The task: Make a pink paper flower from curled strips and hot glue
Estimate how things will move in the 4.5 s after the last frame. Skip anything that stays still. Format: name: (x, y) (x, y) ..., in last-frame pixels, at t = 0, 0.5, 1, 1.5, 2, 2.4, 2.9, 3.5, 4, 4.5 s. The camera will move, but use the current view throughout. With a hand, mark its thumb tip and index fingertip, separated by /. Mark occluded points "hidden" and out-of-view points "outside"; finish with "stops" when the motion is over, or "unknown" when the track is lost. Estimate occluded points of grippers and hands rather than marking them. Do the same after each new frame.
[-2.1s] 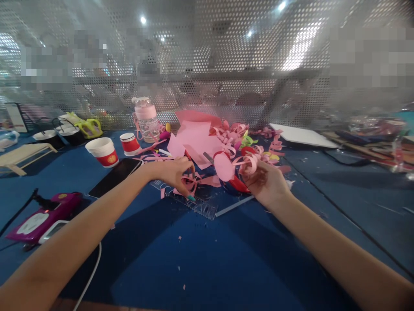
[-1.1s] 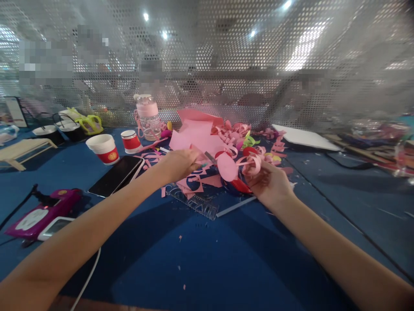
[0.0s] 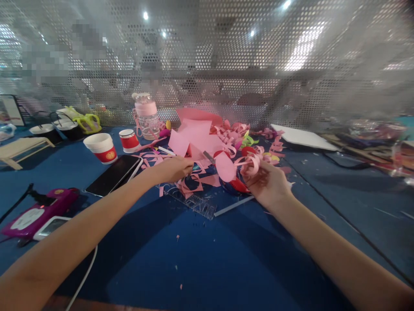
left hand: (190, 168)/(188, 173) (193, 169)/(194, 168) (195, 166)/(197, 163) (191, 173)/(198, 158) (195, 176)/(202, 162) (199, 177)/(201, 158) (198, 178)/(204, 160) (195, 175)/(204, 159) (200, 178)/(194, 174) (194, 178)/(195, 181)
right hand: (253, 159)/(255, 153) (253, 159)/(259, 154) (253, 160)/(261, 158) (254, 160)/(255, 154) (256, 160)/(255, 154) (255, 159)/(257, 155) (255, 158)/(258, 155) (256, 158)/(259, 155) stops

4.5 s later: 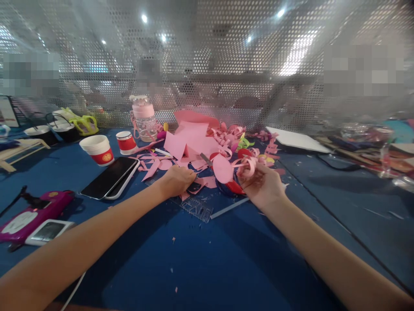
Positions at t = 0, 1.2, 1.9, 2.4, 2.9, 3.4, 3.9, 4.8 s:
pink paper flower with curled strips: (239, 167) (219, 179) (220, 175) (220, 174) (222, 174) stops
left hand: (190, 179)/(191, 182) (187, 175)/(186, 182) (171, 169)/(195, 173) (183, 176)/(182, 178) (185, 178)/(183, 173) (186, 177)/(185, 184) (183, 173)/(182, 178) (184, 173)/(183, 185)
right hand: (251, 161)/(255, 160) (231, 166)/(235, 164) (236, 167)/(237, 166) (240, 167)/(242, 164) (239, 166)/(240, 163) (238, 168)/(239, 162) (237, 168)/(237, 162) (235, 169)/(237, 165)

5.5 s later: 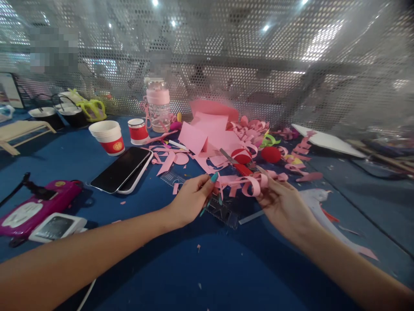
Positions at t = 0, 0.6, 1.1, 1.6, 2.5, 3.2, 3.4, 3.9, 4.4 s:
pink paper flower with curled strips: (245, 183) (244, 184) (246, 184) (247, 184) (244, 187) (245, 188) (251, 186) (248, 193) (249, 194)
left hand: (218, 177)/(212, 194) (218, 178)/(212, 196) (218, 181)/(214, 199) (217, 185)/(217, 202) (221, 184)/(208, 181) (213, 177)/(210, 186) (199, 171)/(205, 185) (198, 167)/(214, 173) (199, 168)/(211, 170)
right hand: (263, 175)/(268, 175) (266, 172)/(271, 172) (268, 171)/(273, 173) (266, 171)/(270, 173) (255, 175)/(262, 176) (260, 174)/(266, 177) (272, 173)/(276, 174) (266, 195)/(279, 194) (267, 200)/(278, 195)

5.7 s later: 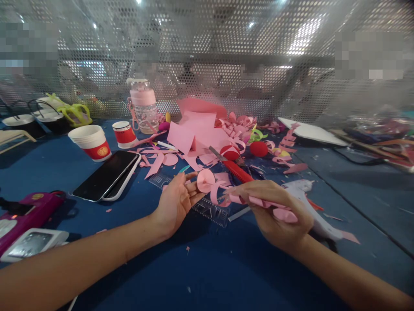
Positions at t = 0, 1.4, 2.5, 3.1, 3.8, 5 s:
pink paper flower with curled strips: (230, 193) (240, 177) (227, 196) stops
left hand: (186, 169)/(201, 170) (195, 177)/(193, 163) (198, 197)/(200, 171) (200, 197)/(201, 172) (200, 194)/(198, 170) (206, 186)/(202, 174)
right hand: (245, 200)/(246, 195) (254, 167)/(256, 167) (254, 214)/(242, 204) (254, 218)/(240, 208) (252, 220)/(237, 210) (252, 221)/(236, 210)

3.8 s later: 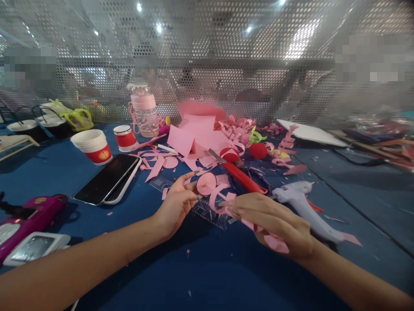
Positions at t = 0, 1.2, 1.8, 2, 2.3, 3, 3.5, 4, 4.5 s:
left hand: (200, 197)/(198, 173) (206, 188)/(202, 177) (205, 194)/(201, 174) (204, 197)/(202, 175) (203, 199)/(204, 176) (197, 196)/(192, 169) (195, 199)/(192, 167) (196, 199)/(190, 164) (198, 198)/(198, 169)

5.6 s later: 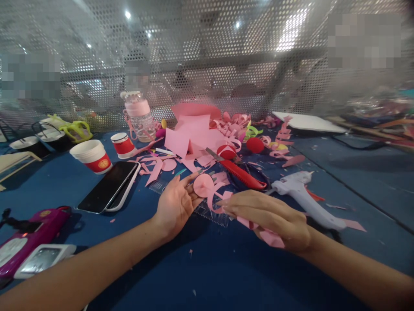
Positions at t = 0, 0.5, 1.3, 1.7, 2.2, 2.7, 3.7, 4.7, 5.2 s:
pink paper flower with curled strips: (221, 200) (221, 200) (223, 199) (223, 198) (223, 197) (224, 196) (230, 181) (230, 183) (227, 187)
left hand: (181, 172)/(200, 170) (179, 171)/(202, 172) (183, 173)/(202, 172) (185, 173)/(199, 170) (191, 177)/(203, 171) (190, 176)/(205, 173) (183, 172)/(199, 169) (185, 175)/(202, 170) unknown
right hand: (246, 223)/(231, 212) (250, 214)/(233, 207) (250, 206)/(233, 199) (250, 206)/(235, 197) (248, 203)/(236, 197) (248, 200)/(239, 194) (250, 168)/(253, 167) (248, 172)/(250, 171) (248, 187)/(245, 186)

